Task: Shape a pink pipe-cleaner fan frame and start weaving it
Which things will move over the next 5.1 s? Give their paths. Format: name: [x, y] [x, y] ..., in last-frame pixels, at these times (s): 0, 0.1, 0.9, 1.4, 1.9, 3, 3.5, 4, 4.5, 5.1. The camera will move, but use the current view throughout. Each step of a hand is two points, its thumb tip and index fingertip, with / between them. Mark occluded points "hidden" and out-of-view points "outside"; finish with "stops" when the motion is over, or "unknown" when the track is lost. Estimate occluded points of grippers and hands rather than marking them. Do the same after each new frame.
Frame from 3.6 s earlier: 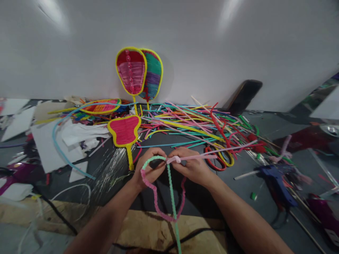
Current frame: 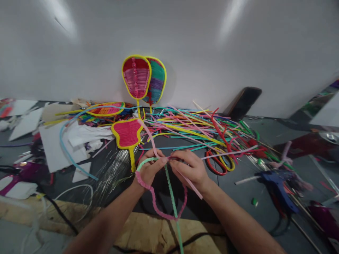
pink pipe-cleaner fan frame with green stem: [169, 188] [169, 188] [173, 198] [174, 197] [177, 199] [172, 218] [178, 221] [180, 221] [180, 220] [176, 222]
light pink pipe cleaner: [166, 159] [166, 159] [173, 168] [172, 166] [175, 165] [168, 182] [174, 183] [175, 183] [176, 183] [173, 183]
left hand: [165, 158]/[162, 157] [163, 157]/[161, 157] [173, 168]/[170, 168] [168, 166]/[167, 154] [174, 179]/[183, 171] [162, 186]/[165, 178] [166, 186]/[168, 184] [167, 185]/[170, 184] [168, 185]/[171, 184] [158, 186]/[158, 181]
right hand: [174, 165]/[170, 165] [174, 165]/[170, 165] [177, 166]/[178, 175] [175, 168]/[178, 171] [177, 167]/[180, 171] [175, 184]/[178, 189] [179, 185]/[176, 187] [180, 190]/[176, 191] [176, 185]/[185, 192] [176, 186]/[176, 191]

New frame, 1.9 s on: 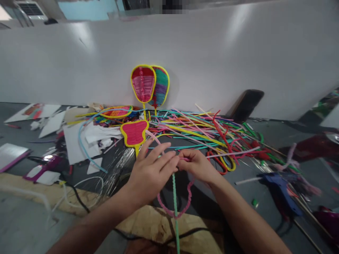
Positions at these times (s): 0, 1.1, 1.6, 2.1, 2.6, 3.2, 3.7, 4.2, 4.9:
pink pipe-cleaner fan frame with green stem: [174, 189] [169, 204] [174, 206] [175, 207] [176, 206] [172, 208] [172, 206] [172, 204] [172, 200]
light pink pipe cleaner: [174, 159] [167, 173] [171, 174] [173, 174] [173, 175] [171, 175] [170, 174] [170, 172] [169, 170]
left hand: [172, 171]/[180, 165] [161, 176]/[164, 171] [165, 176]/[167, 175] [166, 176]/[169, 176] [167, 176]/[169, 176] [157, 176]/[158, 172] [161, 177]/[164, 167] [161, 173]/[163, 165] [149, 169]/[150, 170]
right hand: [177, 162]/[179, 166] [172, 175]/[175, 181] [175, 176]/[174, 178] [176, 180]/[173, 181] [173, 176]/[182, 184] [173, 177]/[174, 182] [172, 175]/[176, 183] [172, 174]/[175, 182] [171, 171]/[169, 176]

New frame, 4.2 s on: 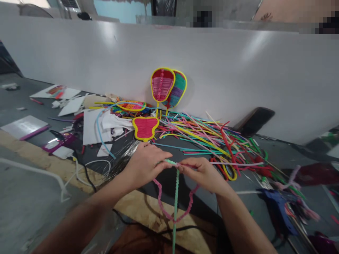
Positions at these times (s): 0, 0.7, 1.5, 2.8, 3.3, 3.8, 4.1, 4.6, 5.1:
pink pipe-cleaner fan frame with green stem: [176, 193] [176, 191] [176, 184] [171, 178] [170, 178] [168, 179] stops
light pink pipe cleaner: [178, 165] [176, 164] [180, 157] [172, 153] [171, 153] [169, 154] [169, 155] [167, 155] [167, 157]
left hand: [170, 164]/[171, 159] [159, 160]/[159, 161] [181, 163]/[181, 156] [175, 153]/[174, 154] [175, 154]/[174, 160] [175, 155]/[174, 159] [175, 156]/[174, 159] [176, 157]/[175, 161] [175, 159]/[176, 164]
right hand: [180, 167]/[181, 175] [179, 165]/[175, 170] [181, 160]/[178, 164] [187, 155]/[183, 154] [185, 155]/[181, 154] [187, 155]/[182, 156] [186, 156]/[181, 157] [190, 158]/[186, 161] [191, 162]/[187, 166]

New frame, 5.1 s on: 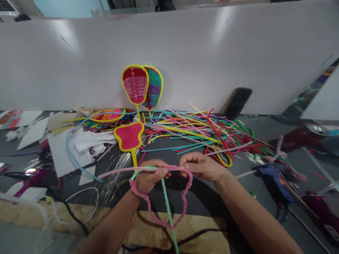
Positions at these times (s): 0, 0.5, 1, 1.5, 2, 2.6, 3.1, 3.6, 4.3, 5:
pink pipe-cleaner fan frame with green stem: [165, 196] [163, 192] [163, 190] [161, 187] [163, 188] [165, 190] [166, 189] [168, 189] [170, 188] [176, 181]
light pink pipe cleaner: [158, 168] [156, 164] [156, 163] [154, 159] [156, 161] [157, 162] [158, 162] [159, 162] [160, 162] [166, 155]
left hand: [168, 168]/[170, 172] [165, 162]/[166, 164] [164, 159]/[166, 163] [162, 156]/[164, 160] [163, 157]/[165, 161] [166, 160]/[167, 163] [164, 160]/[165, 166] [164, 160]/[165, 166] [167, 163]/[168, 164] [163, 171]/[157, 141]
right hand: [185, 167]/[182, 171] [181, 158]/[180, 159] [179, 163]/[175, 158] [183, 164]/[171, 155] [176, 161]/[171, 155] [178, 158]/[174, 158] [180, 160]/[174, 153] [177, 161]/[175, 154] [176, 163]/[173, 154] [182, 152]/[183, 155]

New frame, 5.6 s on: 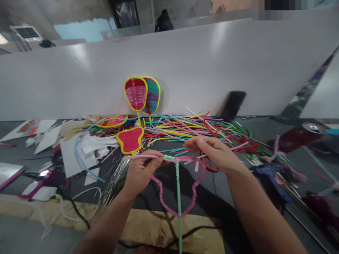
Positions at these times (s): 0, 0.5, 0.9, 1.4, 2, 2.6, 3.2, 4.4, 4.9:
pink pipe-cleaner fan frame with green stem: [178, 187] [184, 193] [182, 193] [180, 194] [178, 193] [178, 193] [179, 191] [182, 192] [182, 192]
light pink pipe cleaner: [169, 159] [173, 161] [171, 162] [167, 163] [165, 162] [163, 161] [161, 162] stops
left hand: [163, 157]/[164, 157] [169, 158]/[170, 159] [167, 159]/[169, 159] [167, 159]/[168, 160] [165, 157]/[166, 159] [160, 157]/[162, 157] [158, 163]/[159, 161] [165, 162]/[163, 162] [165, 163]/[164, 162]
right hand: [198, 141]/[187, 145] [188, 165]/[181, 167] [186, 166]/[178, 169] [182, 169]/[179, 170] [179, 166]/[177, 168] [176, 166]/[177, 172] [178, 166]/[175, 170] [179, 163]/[177, 168] [178, 161]/[175, 165]

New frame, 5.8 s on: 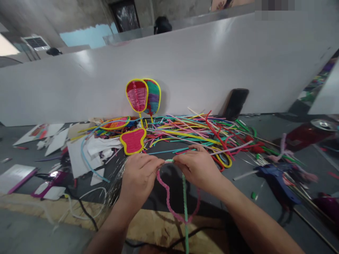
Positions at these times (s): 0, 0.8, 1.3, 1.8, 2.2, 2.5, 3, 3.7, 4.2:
pink pipe-cleaner fan frame with green stem: [183, 192] [182, 191] [184, 190] [185, 190] [185, 191] [184, 191] [176, 189] [172, 191] [169, 189]
light pink pipe cleaner: [166, 162] [166, 163] [167, 161] [166, 166] [163, 166] [163, 171] [172, 162] stops
left hand: [158, 166]/[165, 163] [164, 168]/[165, 168] [164, 163]/[163, 164] [168, 161]/[164, 166] [168, 161]/[163, 167] [172, 162]/[164, 167] [166, 160]/[159, 165] [170, 165]/[174, 166] [173, 162]/[174, 163]
right hand: [177, 162]/[174, 165] [177, 162]/[172, 165] [179, 161]/[176, 164] [178, 160]/[177, 164] [179, 161]/[177, 166] [177, 162]/[177, 167] [182, 157]/[182, 167] [188, 155]/[180, 153] [185, 163]/[177, 159]

